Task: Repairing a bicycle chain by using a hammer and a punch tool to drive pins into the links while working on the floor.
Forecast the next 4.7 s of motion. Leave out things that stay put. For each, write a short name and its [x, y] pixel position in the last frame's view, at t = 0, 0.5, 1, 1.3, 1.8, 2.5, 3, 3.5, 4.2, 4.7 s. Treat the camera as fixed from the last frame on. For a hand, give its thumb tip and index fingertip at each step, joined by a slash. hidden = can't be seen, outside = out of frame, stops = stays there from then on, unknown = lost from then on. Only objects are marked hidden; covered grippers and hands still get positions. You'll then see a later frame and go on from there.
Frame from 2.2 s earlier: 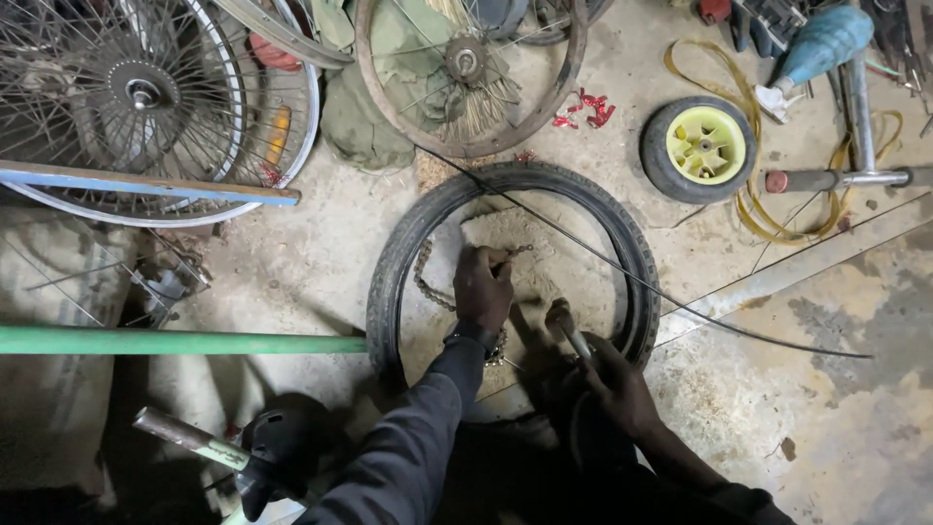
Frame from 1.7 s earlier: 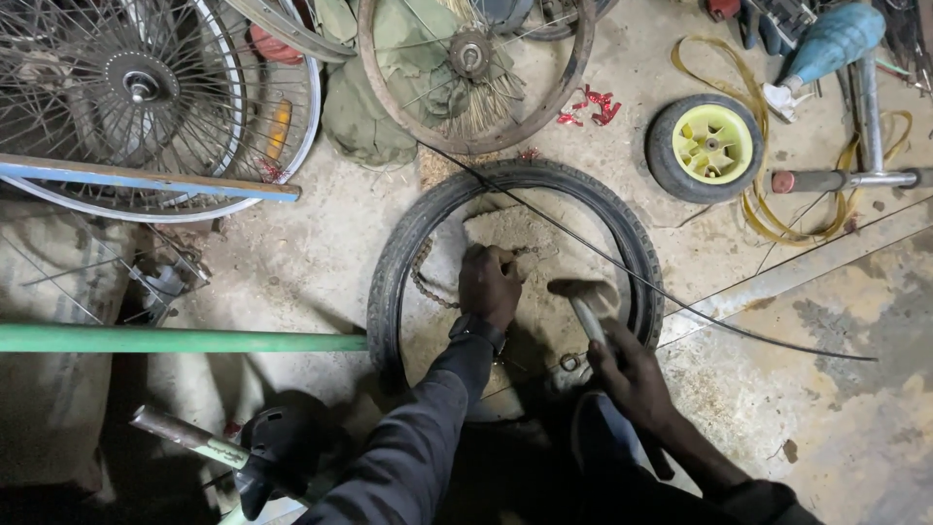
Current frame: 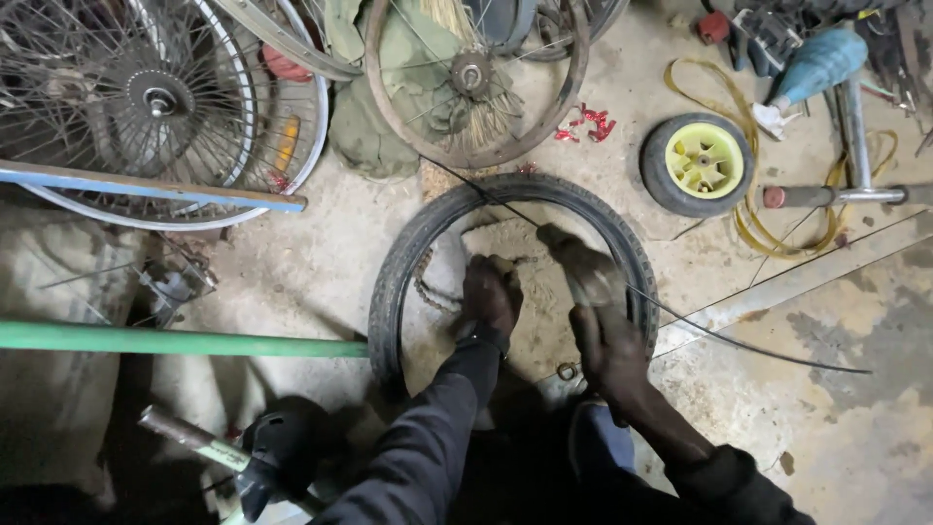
metal-handled hammer: [598, 309] [613, 331] [596, 353] [590, 342] [578, 306] [594, 349] [591, 351] [591, 353] [595, 347] [565, 312]
length of rusty bicycle chain: [424, 289] [434, 294] [430, 293] [428, 292] [425, 285] [429, 291] [471, 267] [486, 280] [489, 282] [481, 284]
left hand: [490, 291]/[494, 278] [514, 268]/[505, 268] [512, 274]/[510, 270] [522, 274]/[507, 272] [510, 272]/[505, 268] [509, 260]/[512, 254] [502, 262]/[514, 265] [506, 259]/[510, 263] [512, 259]/[508, 266] [496, 259]/[489, 261]
right hand: [575, 307]/[574, 289] [605, 322]/[599, 307] [592, 348]/[588, 321] [586, 336]/[584, 310] [569, 304]/[564, 280] [593, 354]/[593, 333] [590, 357]/[587, 334] [581, 353]/[582, 327] [591, 333]/[577, 317] [558, 302]/[549, 283]

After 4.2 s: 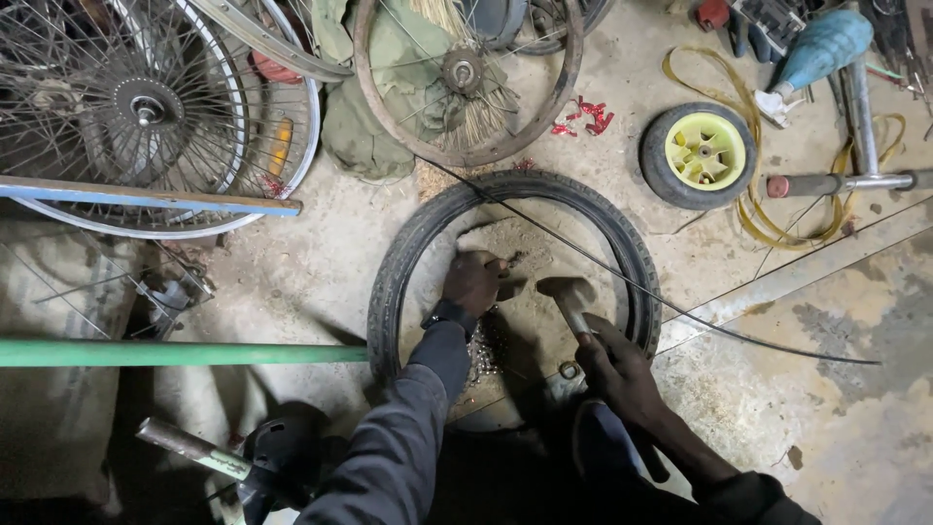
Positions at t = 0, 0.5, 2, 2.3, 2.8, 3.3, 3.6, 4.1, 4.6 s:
metal-handled hammer: [592, 347] [561, 312] [593, 357] [606, 347] [602, 374] stops
length of rusty bicycle chain: [483, 284] [476, 285] [494, 280] [504, 282] [537, 356] [585, 415] [535, 497] [556, 476] [550, 496]
left hand: [505, 260]/[502, 267] [490, 260]/[484, 262] [508, 264]/[507, 281] [516, 263]/[517, 277] [586, 319]/[588, 307] [618, 394]/[586, 380] [612, 468]/[573, 420] [570, 484]/[597, 387] [578, 464]/[563, 440]
right hand: [586, 335]/[572, 318] [551, 305]/[542, 286] [604, 381]/[592, 344] [591, 325]/[590, 317] [605, 277]/[605, 323] [657, 288]/[640, 363] [714, 239]/[650, 367] [669, 370]/[731, 455] unknown

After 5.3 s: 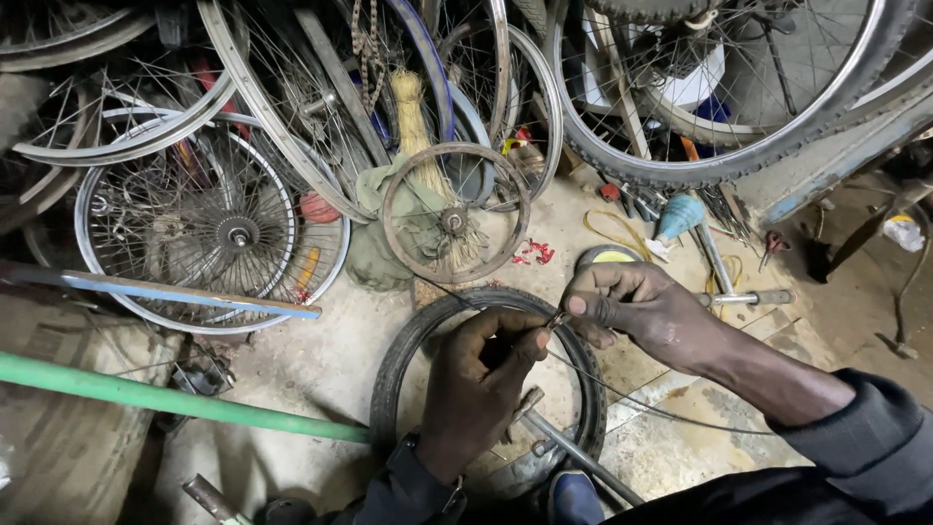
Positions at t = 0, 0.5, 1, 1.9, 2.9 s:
length of rusty bicycle chain: [544, 337] [543, 331] [538, 333] [467, 316] [446, 321]
left hand: [544, 337]/[542, 331] [549, 339]/[540, 340] [538, 340]/[531, 329] [356, 268]/[356, 270] [316, 272]/[314, 275]
right hand: [571, 304]/[583, 330] [572, 314]/[570, 327] [556, 313]/[549, 321] [565, 357]/[535, 359] [565, 344]/[531, 348]

